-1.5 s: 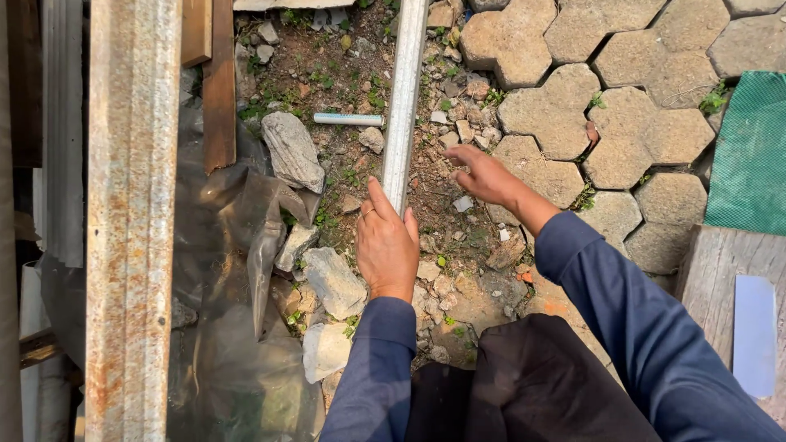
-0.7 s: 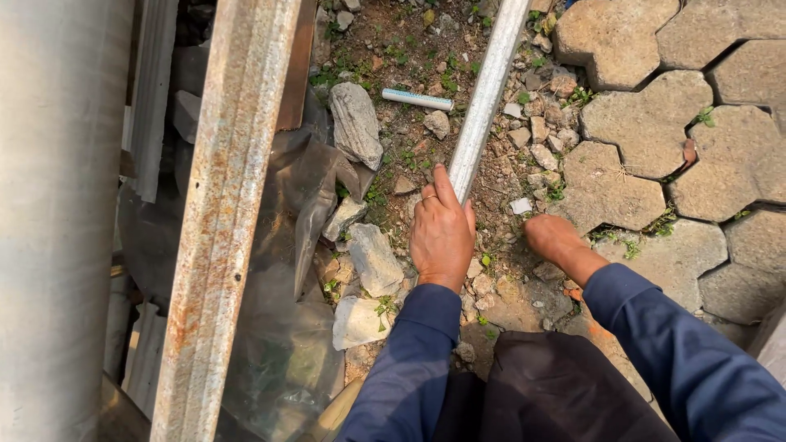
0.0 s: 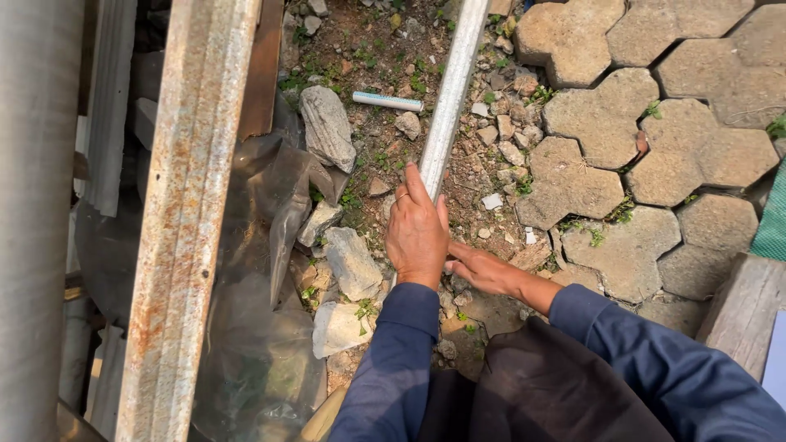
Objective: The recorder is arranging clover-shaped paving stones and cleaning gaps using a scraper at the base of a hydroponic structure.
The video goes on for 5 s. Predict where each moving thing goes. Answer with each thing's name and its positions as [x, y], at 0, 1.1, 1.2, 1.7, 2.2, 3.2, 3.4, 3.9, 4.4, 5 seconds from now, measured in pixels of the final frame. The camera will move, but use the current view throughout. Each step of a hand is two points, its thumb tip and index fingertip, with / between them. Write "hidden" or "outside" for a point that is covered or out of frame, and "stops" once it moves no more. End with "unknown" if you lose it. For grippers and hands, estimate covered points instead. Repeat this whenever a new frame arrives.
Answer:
right hand: [452, 258]/[444, 244] [451, 204]/[452, 196] [433, 219]/[434, 191] [502, 264]/[501, 239] [583, 244]/[605, 224] [610, 225]/[626, 201] [609, 227]/[623, 199] [619, 214]/[623, 215] [613, 218]/[614, 219] [610, 236]/[625, 226]

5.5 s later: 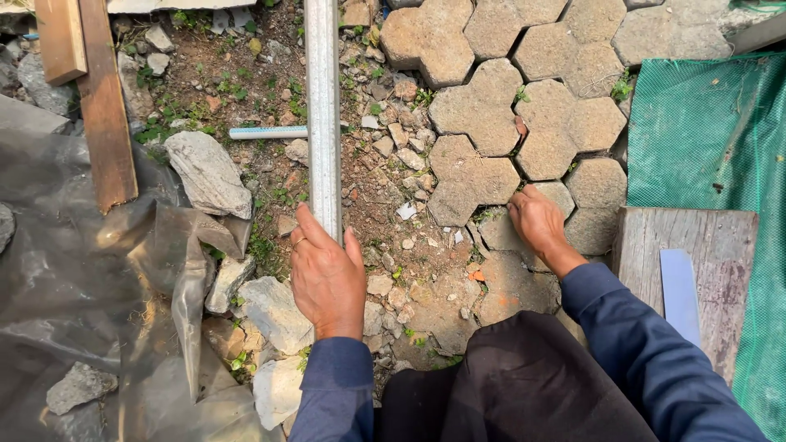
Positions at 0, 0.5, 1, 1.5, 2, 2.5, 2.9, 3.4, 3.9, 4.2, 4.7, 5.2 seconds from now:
small reddish-brown shard: [521, 125] [521, 125] [521, 125] [521, 125] [521, 125] [531, 105] [444, 154] [343, 211] stops
right hand: [512, 209]/[513, 206] [480, 210]/[482, 206] [491, 224]/[490, 215] [473, 208]/[471, 209] [482, 159]/[482, 140] [520, 111]/[523, 110] [489, 120]/[498, 99] [522, 86]/[523, 87] [534, 100]/[535, 75] [613, 85]/[602, 69] [619, 46]/[615, 42] [584, 83]/[581, 58]

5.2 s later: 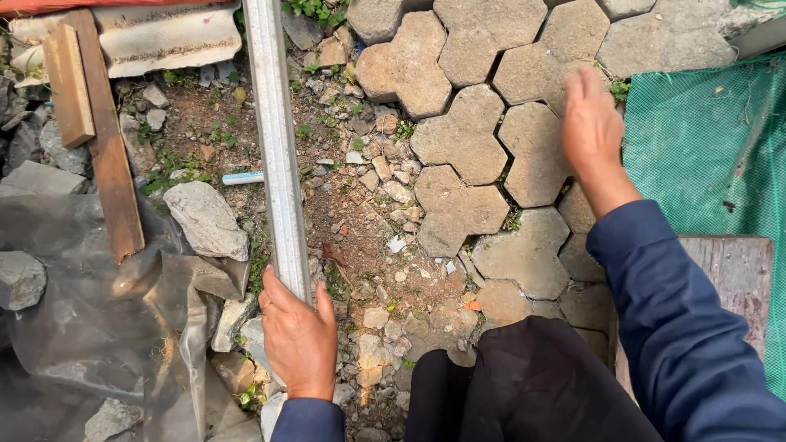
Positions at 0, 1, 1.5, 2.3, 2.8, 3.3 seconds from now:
right hand: [567, 110]/[563, 84] [500, 155]/[505, 157] [520, 227]/[530, 228] [689, 406]/[741, 386] [688, 410]/[738, 388] [648, 408]/[734, 376]

